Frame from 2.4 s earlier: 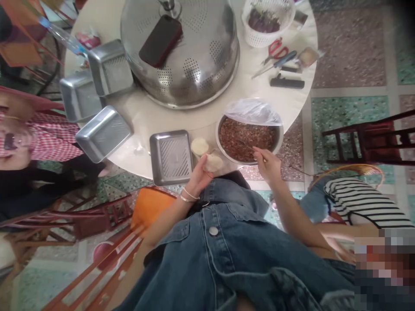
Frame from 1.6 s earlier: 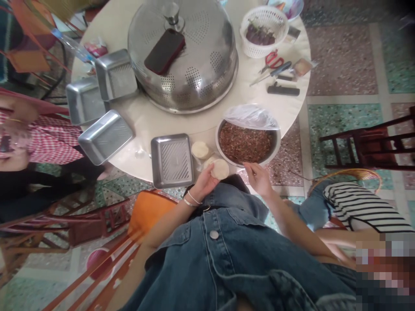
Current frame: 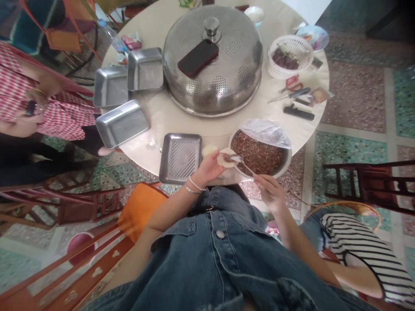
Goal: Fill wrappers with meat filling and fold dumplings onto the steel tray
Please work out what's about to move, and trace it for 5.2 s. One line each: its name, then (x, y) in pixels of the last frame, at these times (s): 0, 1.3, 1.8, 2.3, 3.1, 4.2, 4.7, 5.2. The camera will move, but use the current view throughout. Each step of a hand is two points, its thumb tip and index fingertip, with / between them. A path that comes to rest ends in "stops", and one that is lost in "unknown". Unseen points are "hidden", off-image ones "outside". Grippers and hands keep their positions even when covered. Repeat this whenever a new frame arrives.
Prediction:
round dumpling wrapper: (227, 158) (225, 164) (221, 166) stops
metal spoon: (245, 166) (240, 168) (237, 167) (234, 172) (242, 165) (237, 174) (245, 167) (248, 169)
left hand: (221, 146)/(228, 148) (220, 150)/(227, 154) (215, 152)/(222, 154) unknown
right hand: (256, 185)/(255, 178) (256, 180)/(254, 175) (252, 179)/(250, 175) (244, 183)/(242, 178) (257, 168)/(251, 168) (249, 189)/(246, 184) (257, 184)/(257, 180) (249, 173)/(251, 171)

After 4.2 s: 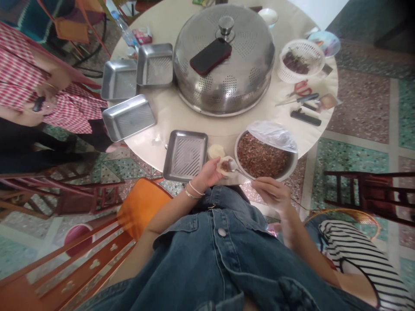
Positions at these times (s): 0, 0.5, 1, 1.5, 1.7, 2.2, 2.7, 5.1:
round dumpling wrapper: (226, 166) (226, 166) (224, 167) (187, 170) (158, 177) (135, 181) (139, 162) (157, 143)
metal spoon: (244, 175) (252, 168) (252, 170) hidden hidden hidden hidden hidden
left hand: (223, 154)/(229, 156) (222, 154)/(228, 156) (221, 154)/(227, 157) (178, 159)/(188, 160) (146, 170)/(156, 169) (123, 176)/(132, 173) (125, 156)/(135, 152) (153, 135)/(160, 135)
right hand: (256, 190)/(252, 185) (263, 185)/(264, 182) (254, 175)/(256, 172) (214, 159)/(216, 154) (170, 155)/(171, 147) (152, 154)/(151, 145) (149, 181)/(150, 169) (253, 177)/(252, 178)

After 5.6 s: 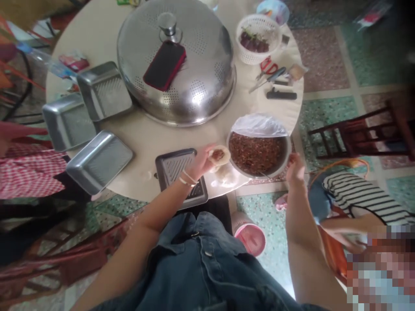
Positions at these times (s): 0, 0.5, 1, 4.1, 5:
round dumpling wrapper: (219, 155) (228, 150) (219, 148) hidden (82, 182)
steel bowl of meat filling: (259, 150) (262, 150) (275, 142) (135, 138) (135, 138)
left hand: (215, 141)/(222, 143) (224, 134)/(230, 137) (209, 128)/(218, 133) unknown
right hand: (293, 152)/(289, 152) (290, 141)/(286, 142) (321, 131)/(315, 132) unknown

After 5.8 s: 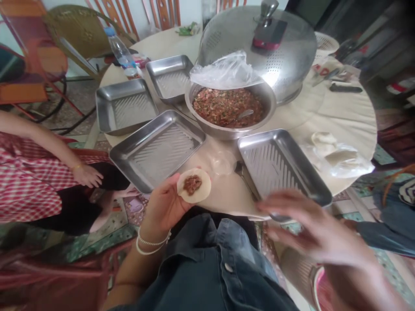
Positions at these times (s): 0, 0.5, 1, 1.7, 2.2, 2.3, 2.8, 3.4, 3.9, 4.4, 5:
round dumpling wrapper: (194, 185) (193, 176) (231, 175) (234, 172) (246, 179) (235, 178) (243, 176) (238, 180) (248, 169) (255, 179) (247, 173)
left hand: (180, 175)/(199, 171) (179, 169)/(196, 160) (214, 154)/(242, 157) (215, 152)/(246, 157) (225, 160)/(257, 166) (223, 158)/(253, 163) (232, 161)/(256, 162) (241, 161)/(257, 160) (239, 177)/(252, 158) (239, 183)/(254, 173) (254, 201)/(244, 164)
right hand: (272, 231)/(261, 213) (216, 182)/(217, 163) (222, 197)/(223, 167) (256, 196)/(258, 194) (250, 193)/(248, 195) (247, 198)/(244, 199) (249, 183)/(246, 181) (247, 183)/(242, 177) (256, 176)/(261, 171) (250, 182)/(262, 167) (242, 183)/(250, 166)

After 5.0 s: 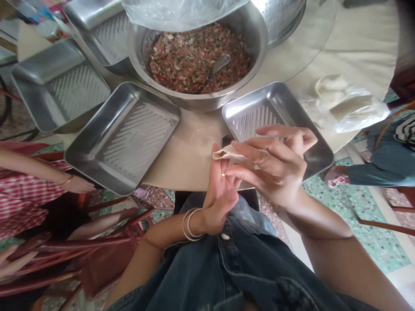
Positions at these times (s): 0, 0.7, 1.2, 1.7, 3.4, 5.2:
round dumpling wrapper: (232, 156) (232, 174) (236, 177) (231, 172) (243, 179) hidden
left hand: (242, 193)/(227, 145) (242, 185)/(233, 148) (244, 186)/(250, 163) (222, 175)/(225, 164) (227, 164)/(253, 162) (212, 164)/(235, 158)
right hand: (228, 169)/(234, 146) (235, 168)/(230, 159) (231, 182)/(228, 178) (220, 242)/(229, 159) unknown

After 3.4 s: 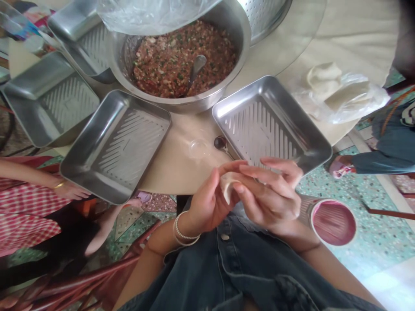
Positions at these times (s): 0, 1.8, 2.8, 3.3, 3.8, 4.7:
round dumpling wrapper: (230, 184) hidden (230, 116) stops
left hand: (216, 168)/(243, 164) (201, 169)/(224, 160) (217, 171)/(231, 170) (219, 171)/(232, 172) (200, 165)/(210, 165) (207, 167)/(215, 166)

